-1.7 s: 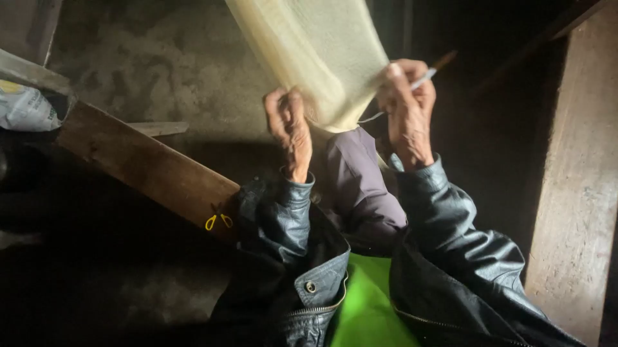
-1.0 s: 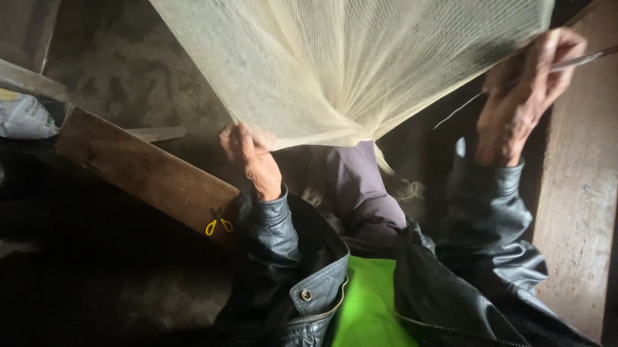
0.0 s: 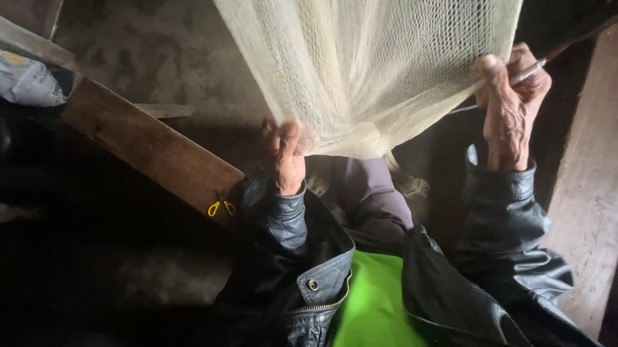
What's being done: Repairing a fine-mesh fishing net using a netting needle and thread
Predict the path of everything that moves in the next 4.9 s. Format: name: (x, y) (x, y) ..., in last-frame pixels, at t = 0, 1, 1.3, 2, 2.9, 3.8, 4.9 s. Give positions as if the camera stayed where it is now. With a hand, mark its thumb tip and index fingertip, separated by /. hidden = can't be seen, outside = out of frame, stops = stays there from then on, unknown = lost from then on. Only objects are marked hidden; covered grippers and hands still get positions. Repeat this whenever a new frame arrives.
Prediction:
cream fine-mesh fishing net: (362, 67) (297, 74) (333, 66) (404, 56) (413, 51) (398, 61) (350, 63)
orange netting needle with white thread: (526, 72) (358, 78) (446, 69) (585, 90) (576, 112) (581, 114) (560, 112)
left hand: (295, 130)/(287, 128) (310, 135)/(306, 135) (311, 137)/(304, 138) (334, 144)/(325, 159) (336, 139)/(340, 143) (289, 124)/(287, 125) (244, 131)/(243, 143)
right hand: (488, 59)/(488, 75) (334, 94)/(326, 93) (416, 70)/(410, 70) (547, 76)/(535, 89) (523, 94)/(523, 95) (525, 97)/(529, 95) (509, 95)/(509, 89)

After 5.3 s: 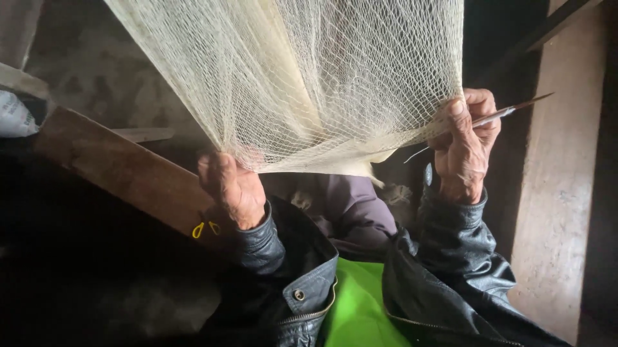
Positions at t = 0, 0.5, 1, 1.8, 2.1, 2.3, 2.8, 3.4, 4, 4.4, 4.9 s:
cream fine-mesh fishing net: (314, 77) (310, 84) (308, 89) (306, 87) (314, 81) (320, 77) (349, 74) (375, 73) (368, 49) (351, 68) (335, 78)
orange netting needle with white thread: (500, 114) (494, 115) (486, 112) (478, 117) (488, 109) (480, 106) (496, 120) (492, 123) (478, 127) (454, 122) (430, 133)
left hand: (220, 150)/(214, 158) (222, 149)/(215, 156) (222, 151)/(217, 161) (223, 145)/(219, 155) (232, 140)/(228, 149) (237, 133)/(229, 130) (254, 123)/(250, 123) (267, 106)/(262, 104) (390, 87)/(381, 66) (316, 109)/(307, 103) (295, 127)/(292, 121)
right hand: (454, 104)/(456, 101) (455, 104)/(455, 102) (456, 99)/(450, 96) (427, 104)/(433, 103) (449, 89)/(441, 89) (449, 83)/(442, 88) (481, 87)/(467, 113) (470, 98)/(456, 110) (454, 101)/(441, 109) (428, 96)/(421, 103) (376, 125)/(381, 121)

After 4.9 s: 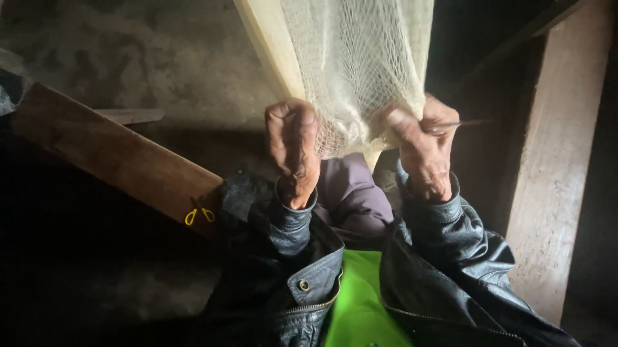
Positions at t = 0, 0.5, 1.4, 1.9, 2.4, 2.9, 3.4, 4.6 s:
cream fine-mesh fishing net: (346, 63) (336, 62) (280, 82) (283, 77) (334, 66) (355, 66) (329, 67) (367, 52)
orange netting needle with white thread: (446, 125) (439, 115) (341, 171) (341, 169) hidden hidden hidden hidden
left hand: (300, 115)/(297, 107) (305, 129)/(308, 117) (248, 144)/(243, 135) (239, 140)/(236, 135) (277, 130)/(273, 123) (286, 127)/(280, 118) (276, 126)/(271, 115) (390, 155)/(385, 147)
right hand: (389, 115)/(394, 111) (387, 99)/(386, 106) (333, 133)/(338, 135) (330, 137)/(327, 122) (382, 106)/(386, 108) (425, 81)/(416, 87) (394, 95)/(387, 109) (413, 87)/(398, 97)

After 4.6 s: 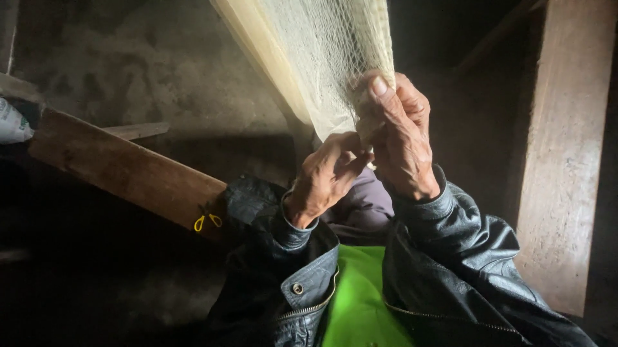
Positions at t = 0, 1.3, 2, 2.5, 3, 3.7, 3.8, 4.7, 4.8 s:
cream fine-mesh fishing net: (323, 53) (306, 63) (304, 63) (312, 66) (312, 45) (280, 63) (277, 66) (297, 78) (299, 75)
orange netting needle with white thread: hidden hidden hidden (271, 136) (262, 89) (203, 139) (204, 144) (213, 150) (213, 149)
left hand: (366, 152)/(360, 145) (342, 130)/(336, 120) (347, 131)/(340, 124) (290, 135)/(286, 131) (283, 100)/(283, 88) (238, 135)/(244, 127) (236, 140)/(241, 134) (238, 151)/(241, 142) (240, 152)/(241, 143)
right hand: (374, 83)/(361, 94) (355, 83)/(342, 97) (347, 84)/(343, 108) (365, 70)/(355, 81) (386, 74)/(358, 79) (338, 94)/(339, 101) (336, 104)/(340, 107) (372, 66)/(387, 89) (384, 68)/(393, 86)

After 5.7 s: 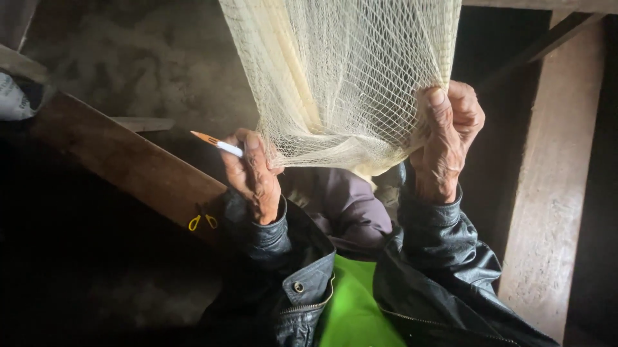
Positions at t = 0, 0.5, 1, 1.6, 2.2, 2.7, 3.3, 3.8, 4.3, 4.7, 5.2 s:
cream fine-mesh fishing net: (343, 77) (341, 89) (340, 94) (342, 97) (349, 99) (348, 95) (351, 92) (343, 89) (346, 86) (353, 89) (352, 88)
orange netting needle with white thread: (227, 147) (227, 145) (232, 143) (234, 138) (237, 137) (239, 138) (243, 135) (243, 138) (249, 138) (254, 138) (256, 137)
left hand: (248, 140)/(249, 136) (253, 140)/(255, 140) (259, 144)/(261, 141) (261, 134)/(262, 134) (265, 132)/(267, 135) (267, 133)/(268, 134) (269, 130)/(272, 134) (271, 134)/(272, 136) (276, 134)/(275, 133) (283, 132)/(282, 134) (284, 134)/(282, 135)
right hand: (433, 94)/(427, 90) (434, 93)/(427, 92) (433, 91)/(426, 87) (431, 90)/(426, 85) (433, 93)/(431, 90) (434, 92)/(430, 92) (434, 95)/(428, 95) (413, 104)/(410, 102) (423, 90)/(435, 102) (433, 88)/(442, 100) (432, 93)/(440, 105)

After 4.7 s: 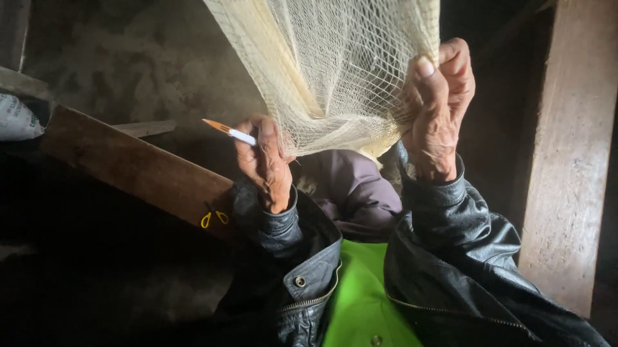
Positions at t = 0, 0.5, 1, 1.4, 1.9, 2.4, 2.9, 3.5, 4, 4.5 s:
orange netting needle with white thread: (238, 135) (240, 134) (238, 134) (236, 135) (237, 136) (238, 137) (239, 138) (237, 135) (237, 142) (238, 154)
right hand: (420, 58)/(432, 70) (420, 63)/(431, 75) (420, 64)/(429, 77) (416, 63)/(424, 73) (417, 65)/(425, 75) (417, 66)/(425, 77) (418, 67)/(427, 78) (418, 64)/(425, 76) (425, 61)/(431, 74) (436, 55)/(439, 68)

